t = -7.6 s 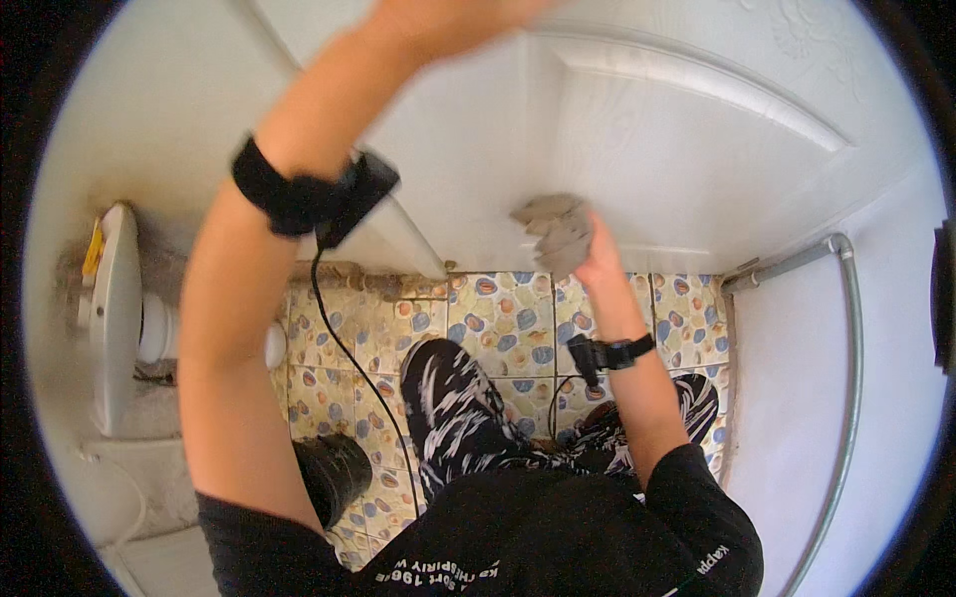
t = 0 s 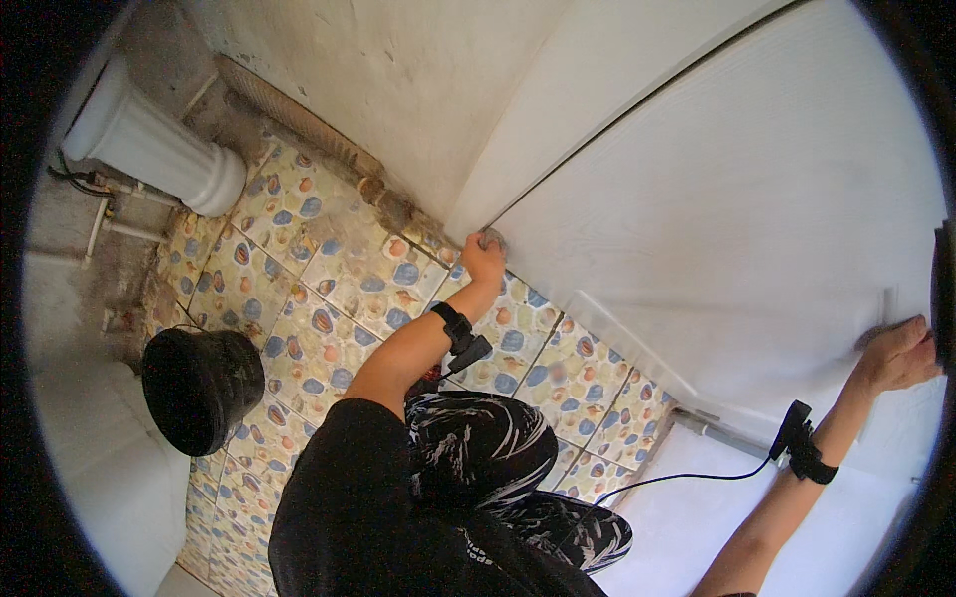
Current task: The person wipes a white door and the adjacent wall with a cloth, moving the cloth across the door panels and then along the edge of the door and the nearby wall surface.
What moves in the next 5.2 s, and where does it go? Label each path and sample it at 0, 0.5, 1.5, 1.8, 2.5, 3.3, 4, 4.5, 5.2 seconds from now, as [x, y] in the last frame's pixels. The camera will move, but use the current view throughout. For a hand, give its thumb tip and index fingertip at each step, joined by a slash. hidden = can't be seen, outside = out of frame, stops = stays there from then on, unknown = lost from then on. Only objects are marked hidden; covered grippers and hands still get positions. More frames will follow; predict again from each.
grey cleaning cloth: [491, 239] [550, 215] [737, 46] outside [538, 142] [551, 166] [741, 125] [635, 182] [619, 197]
left hand: [491, 242]/[481, 236] [556, 214]/[548, 203] [699, 44]/[747, 2] outside [561, 171]/[580, 165] [543, 183]/[560, 158] [706, 127]/[752, 97] [611, 184]/[642, 168] [610, 202]/[629, 193]

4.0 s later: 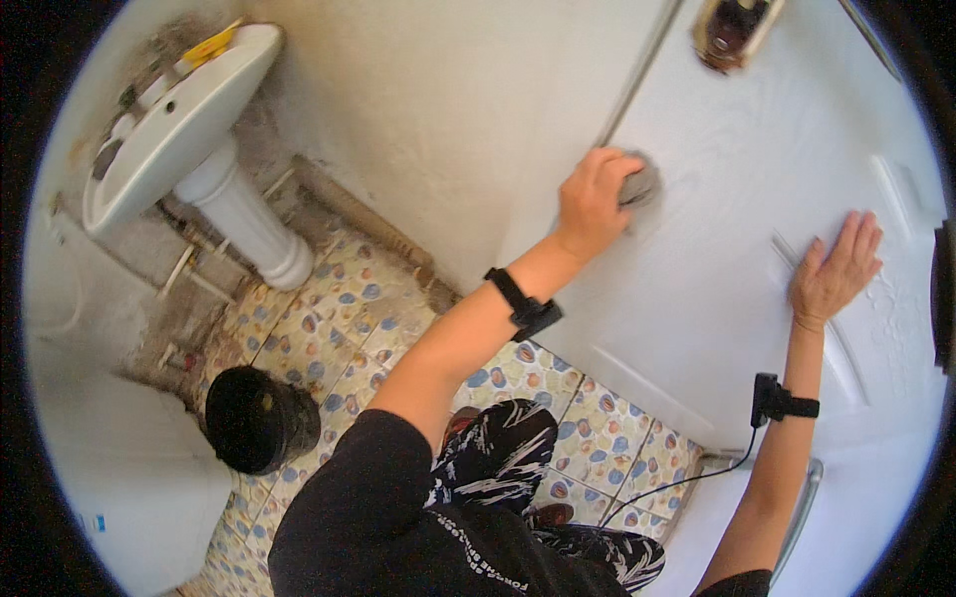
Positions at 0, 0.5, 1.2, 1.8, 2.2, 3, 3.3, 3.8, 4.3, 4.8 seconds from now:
grey cleaning cloth: [638, 182] [595, 241] [590, 254] [443, 341] [546, 421] [478, 406] [456, 450] [305, 479] [179, 355] [214, 374]
white panelled door with metal handle: [754, 201] [754, 201] [754, 201] [754, 201] [754, 201] [754, 201] [754, 201] [754, 201] [754, 201] [867, 240]
left hand: [622, 192]/[634, 163] [581, 246]/[597, 230] [585, 259]/[594, 250] [444, 326]/[437, 299] [535, 407]/[539, 376] [477, 391]/[481, 390] [457, 435]/[458, 436] [298, 461]/[311, 453] [170, 338]/[190, 342] [209, 330]/[215, 328]
right hand: [821, 233]/[853, 209] [817, 229]/[852, 204] [821, 233]/[855, 211] [794, 262]/[819, 232] [773, 279]/[790, 250] unknown

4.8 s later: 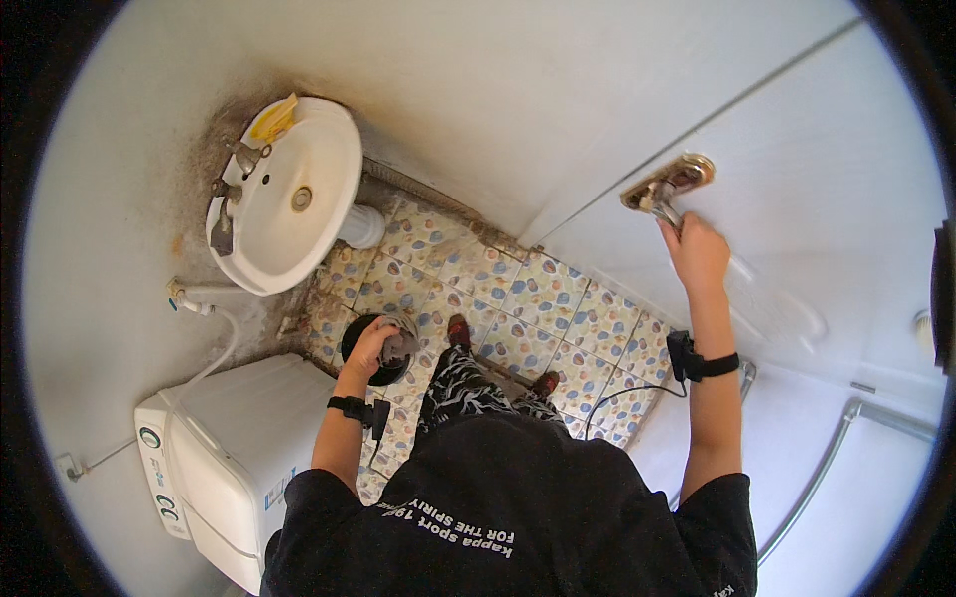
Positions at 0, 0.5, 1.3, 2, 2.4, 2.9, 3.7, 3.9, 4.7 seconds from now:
grey cleaning cloth: [397, 340] [402, 306] [415, 277] [436, 280] [455, 286] [472, 288] [484, 276] [507, 277] [651, 216]
white panelled door with metal handle: [769, 246] [790, 259] [802, 280] [745, 459] [724, 520] [709, 554] [722, 518] [725, 505] [820, 420]
left hand: [397, 327]/[383, 318] [404, 292]/[400, 275] [419, 270]/[420, 253] [439, 273]/[449, 262] [460, 279]/[468, 267] [479, 282]/[489, 273] [495, 272]/[499, 261] [518, 271]/[523, 269] [658, 213]/[655, 206]
right hand: [665, 221]/[686, 227] [666, 229]/[674, 237] [662, 302]/[670, 301] [604, 471]/[627, 456] [557, 534]/[584, 530] [556, 591]/[568, 596] outside [582, 564]/[572, 550] [664, 218]/[658, 213]

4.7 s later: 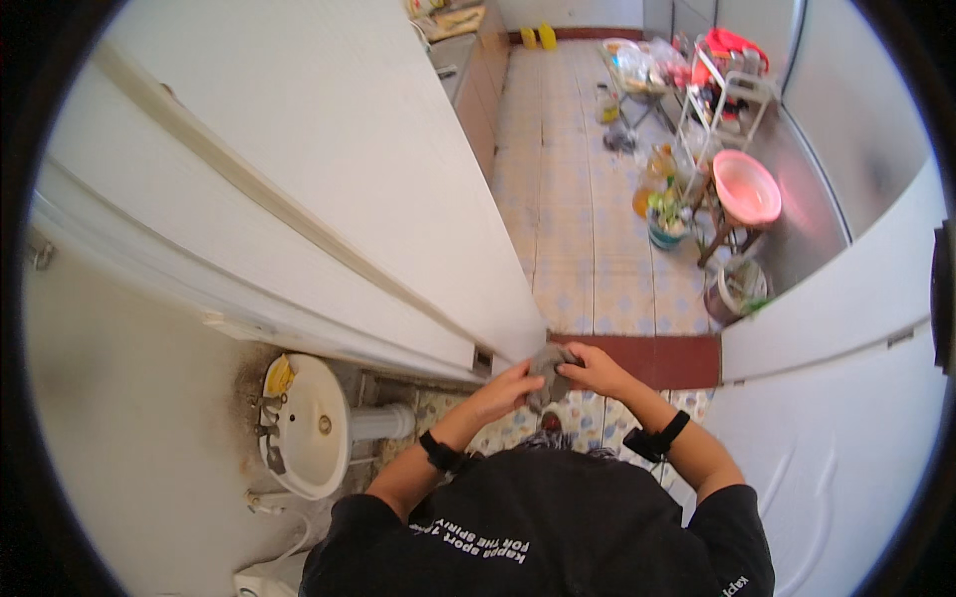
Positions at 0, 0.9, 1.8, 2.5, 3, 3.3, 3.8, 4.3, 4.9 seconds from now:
grey cleaning cloth: [550, 375] [393, 3] hidden hidden [299, 204] [98, 88] hidden [314, 204] [268, 114]
left hand: [545, 376]/[554, 360] [514, 424]/[514, 406] [463, 483]/[457, 467] [502, 529]/[468, 502] [468, 487]/[470, 470] [471, 496]/[471, 480] [484, 489]/[483, 473] [490, 481]/[487, 466] [513, 438]/[505, 425]
right hand: [562, 370]/[563, 363] [422, 58]/[420, 36] unknown

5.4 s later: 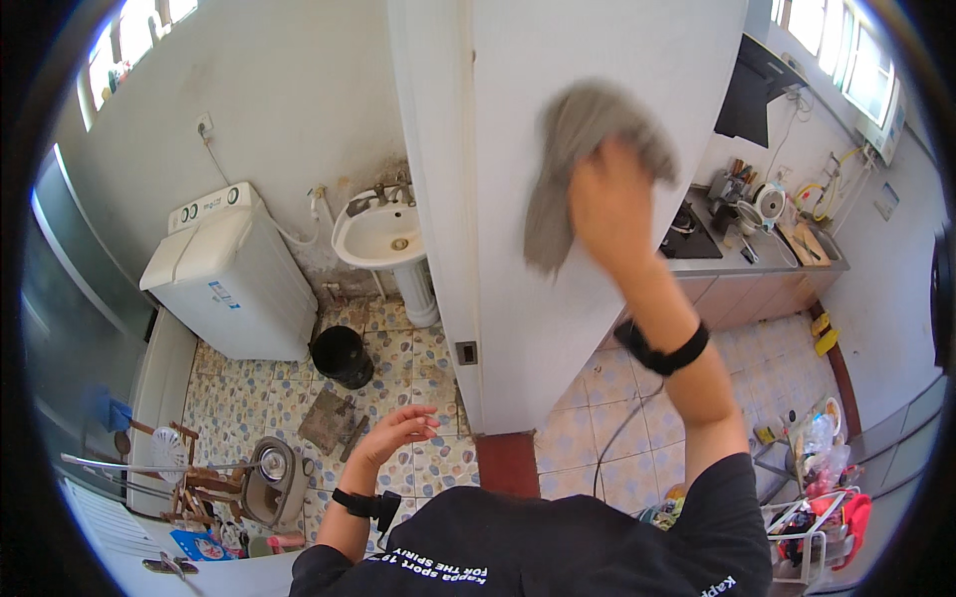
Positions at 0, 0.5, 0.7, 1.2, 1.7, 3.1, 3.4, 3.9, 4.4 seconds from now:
grey cleaning cloth: [583, 149] [532, 307] [539, 234] [535, 307] [538, 367] outside hidden [551, 73] hidden
left hand: [422, 420]/[432, 410] [392, 426]/[403, 415] [382, 430]/[394, 420] [396, 412]/[410, 400] [538, 359]/[523, 309] outside unknown
right hand: [576, 187]/[576, 173] [529, 329]/[523, 319] [535, 262]/[534, 258] [528, 331]/[522, 317] [543, 333]/[534, 319] [738, 362]/[729, 364] [732, 372]/[723, 375] [725, 347]/[716, 351] [719, 345]/[710, 348]

